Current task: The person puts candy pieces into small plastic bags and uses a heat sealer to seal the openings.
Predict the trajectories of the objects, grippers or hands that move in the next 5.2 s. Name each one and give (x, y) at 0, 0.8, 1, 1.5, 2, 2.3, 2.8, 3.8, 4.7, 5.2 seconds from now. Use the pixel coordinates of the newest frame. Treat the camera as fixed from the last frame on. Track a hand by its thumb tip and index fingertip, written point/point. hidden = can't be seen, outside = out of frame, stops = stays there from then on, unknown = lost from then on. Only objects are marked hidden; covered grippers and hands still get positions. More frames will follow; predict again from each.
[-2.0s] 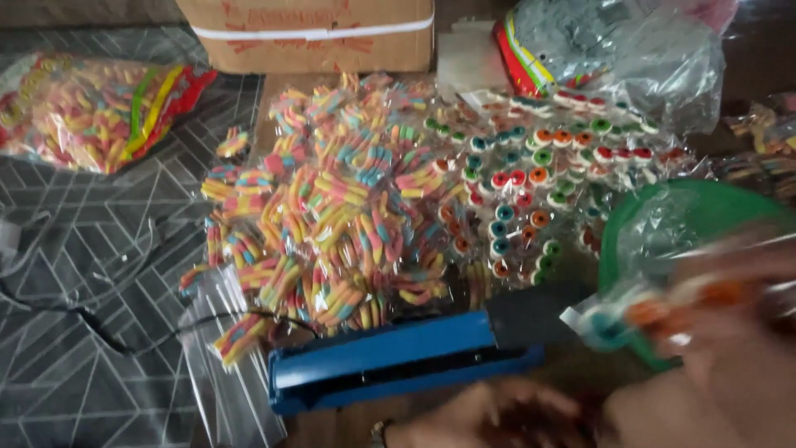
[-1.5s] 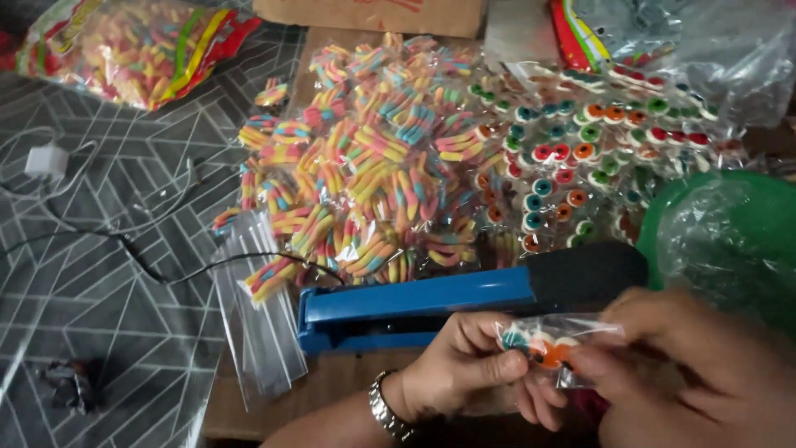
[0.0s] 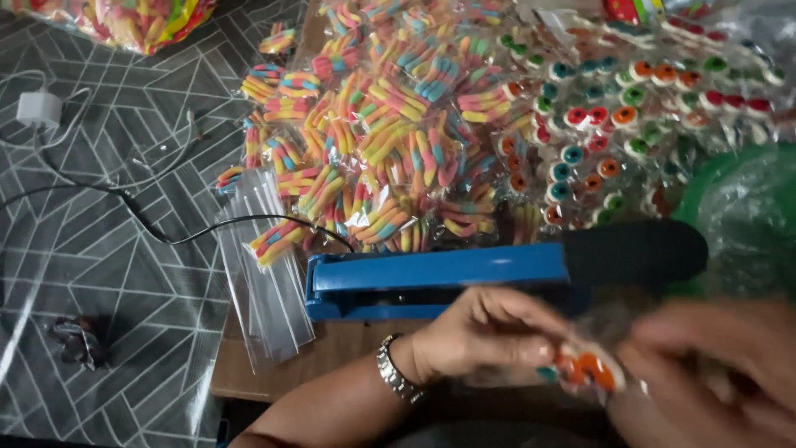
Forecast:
clear bag with three eyeball candies: (587, 365) (499, 323) (470, 325) stops
blue heat sealer: (491, 276) (491, 276) (491, 276) (491, 276) (491, 276) (491, 276) (466, 290) (452, 288) stops
left hand: (543, 359)/(577, 337) (507, 365)/(504, 353) (476, 345)/(475, 342) (482, 348)/(486, 349) (477, 342)/(480, 347) (480, 346)/(486, 352) (482, 344)/(488, 337) (485, 359)/(492, 345) (486, 357)/(494, 357) (490, 359)/(496, 363)
right hand: (633, 358)/(639, 330) (500, 342)/(529, 298) (489, 354)/(502, 296) (475, 334)/(486, 266) (519, 372)/(522, 318) (507, 226)/(532, 167) (498, 225)/(521, 200) (498, 229)/(519, 249) (499, 229)/(522, 250) (505, 221)/(525, 247)

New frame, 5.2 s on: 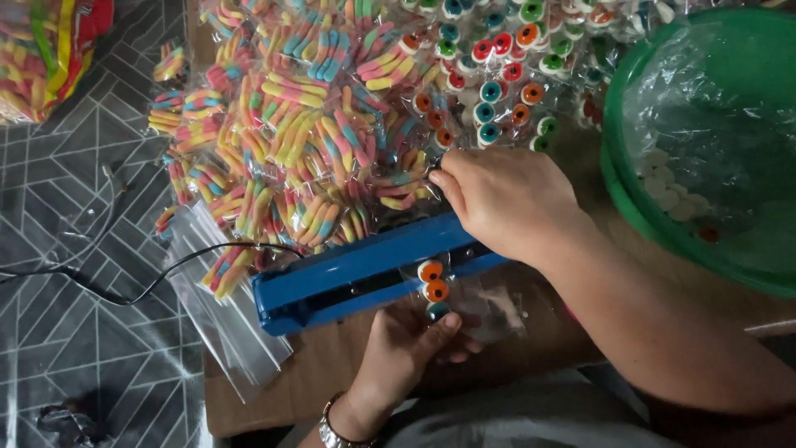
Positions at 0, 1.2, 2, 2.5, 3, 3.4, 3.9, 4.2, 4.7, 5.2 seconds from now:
clear bag with three eyeball candies: (434, 290) (429, 294) (437, 291) (460, 280) (482, 291) (480, 292) (484, 304) (476, 308) (458, 318) (425, 293)
left hand: (460, 318)/(472, 318) (451, 312)/(462, 312) (451, 313)/(471, 307) (473, 314)/(484, 303) (489, 343)/(496, 329) (491, 341)/(494, 328) (502, 346)/(499, 348) (501, 344)/(492, 336) (478, 338)/(477, 315) (445, 314)/(458, 317)
right hand: (440, 178)/(469, 197) (418, 368)/(410, 254) (470, 297)/(476, 239) (480, 278)/(462, 282) (478, 322)/(471, 281) (478, 319)/(481, 260) (484, 333)/(487, 268) (491, 329)/(491, 276) (480, 315)/(462, 301) (511, 316)/(515, 285)

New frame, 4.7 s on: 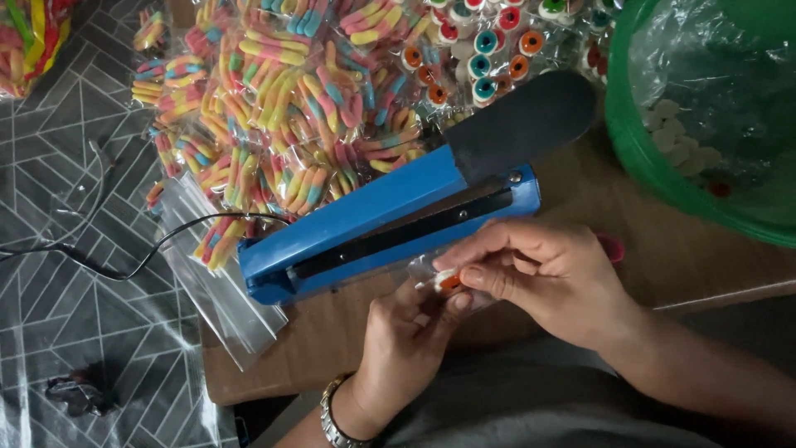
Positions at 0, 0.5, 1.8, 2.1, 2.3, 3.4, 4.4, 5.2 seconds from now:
clear bag with three eyeball candies: (445, 280) (413, 257) (416, 256) (419, 257) (418, 259) (414, 261) (422, 259) (446, 282)
blue heat sealer: (408, 208) (408, 208) (394, 224) (397, 223) (398, 223) (401, 223) (406, 207) (406, 207)
left hand: (467, 300)/(467, 277) (433, 278)/(449, 281) (433, 266)/(443, 258) (440, 273)/(452, 268) (443, 275)/(451, 269) (438, 291)/(446, 267) (431, 278)/(441, 277) (464, 303)/(459, 283)
right hand: (466, 275)/(449, 261) (495, 272)/(498, 238) (443, 139)/(439, 106) (447, 142)/(451, 131) (449, 145)/(454, 139) (477, 126)/(504, 130) (428, 305)/(423, 214) (451, 262)/(454, 266)

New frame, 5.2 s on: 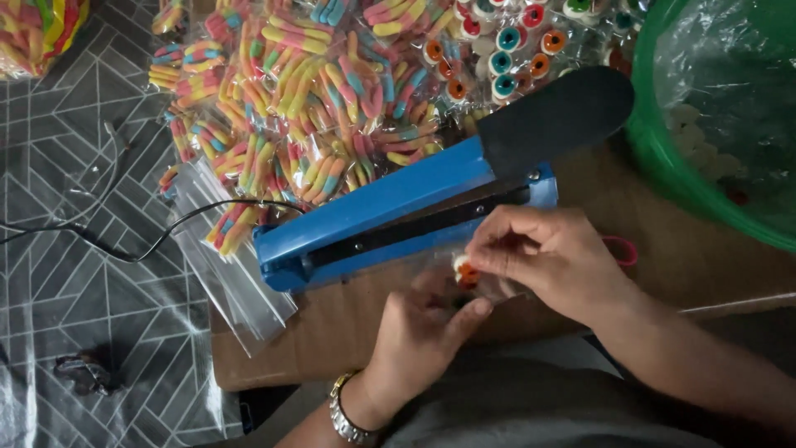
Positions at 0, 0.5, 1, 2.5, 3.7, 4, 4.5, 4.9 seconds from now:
clear bag with three eyeball candies: (464, 275) (480, 303) (479, 257) hidden hidden hidden hidden hidden
small clear plastic bag: (493, 267) (493, 267) (493, 267) (493, 267) (511, 272) (515, 272) (458, 269) (494, 268)
left hand: (482, 297)/(476, 278) (469, 295)/(451, 273) (494, 298)/(493, 293) (480, 328)/(493, 317) (502, 321)/(469, 251) (494, 289)/(490, 260) (412, 265)/(411, 275) (474, 307)/(473, 300)
right hand: (471, 255)/(473, 260) (488, 261)/(486, 264) (481, 280)/(494, 222) (790, 17)/(789, 36) (560, 267)/(554, 262) (561, 273)/(566, 271) (520, 260)/(529, 247) (530, 277)/(535, 278)

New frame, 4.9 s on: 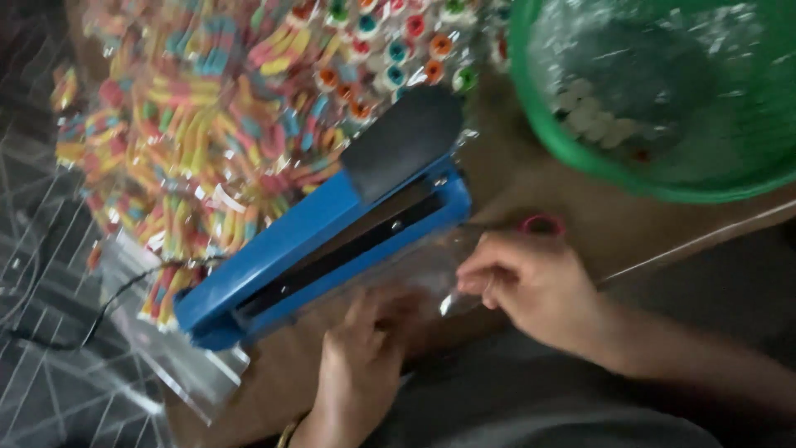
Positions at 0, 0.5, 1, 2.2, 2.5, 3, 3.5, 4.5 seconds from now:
small clear plastic bag: (420, 281) (458, 271) (476, 261) (453, 260) (450, 265) (455, 273) (465, 257) (463, 270)
orange eyeball candy: hidden hidden hidden (475, 223) (488, 225) (484, 265) (494, 235) (466, 268)
left hand: (413, 323)/(412, 316) (461, 289)/(482, 286) (466, 261)/(471, 272) (451, 255)/(468, 252) (447, 259)/(457, 233) (477, 271)/(487, 252) (471, 264)/(480, 239) (473, 277)/(474, 257)
right hand: (458, 281)/(463, 281) (519, 298)/(511, 277) (641, 124)/(597, 108) (505, 231)/(481, 228) (510, 230)/(497, 224) (496, 262)/(474, 263) (506, 247)/(494, 241) (585, 169)/(564, 163)

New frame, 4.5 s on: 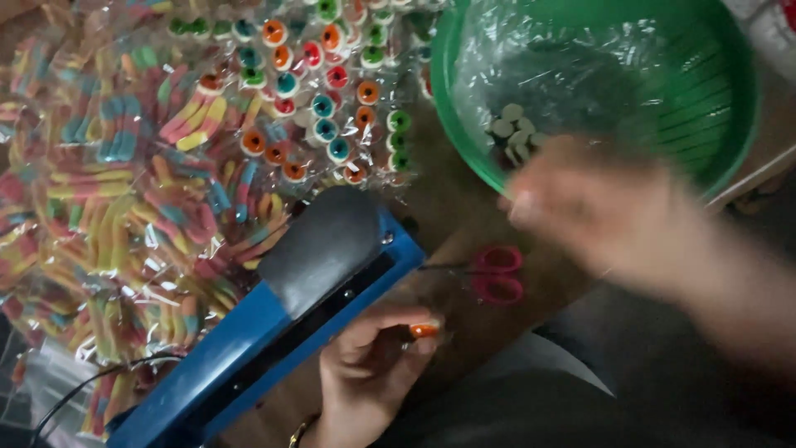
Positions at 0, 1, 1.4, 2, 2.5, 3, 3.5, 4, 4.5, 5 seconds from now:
small clear plastic bag: (420, 336) (435, 330) (435, 336) (438, 353) (430, 345) (431, 347) (432, 355) (440, 361) (436, 353) (432, 350)
orange eyeball candy: (423, 331) hidden hidden hidden hidden hidden (437, 368) (439, 348) (438, 353) (439, 355)
left hand: (432, 340)/(430, 318) (442, 345)/(434, 338) (442, 346)/(427, 344) (455, 367)/(440, 366) (446, 356)/(430, 349) (431, 346)/(434, 322) (437, 352)/(440, 349) (436, 351)/(437, 300) (443, 366)/(432, 308) (441, 354)/(425, 313)
right hand: (525, 212)/(505, 202) (565, 130)/(544, 130) (597, 124)/(568, 128) (567, 114)/(544, 118) (592, 138)/(555, 131) (574, 126)/(547, 127) (550, 126)/(535, 127) (540, 110)/(522, 110) (530, 97)/(516, 104) (549, 108)/(513, 101)

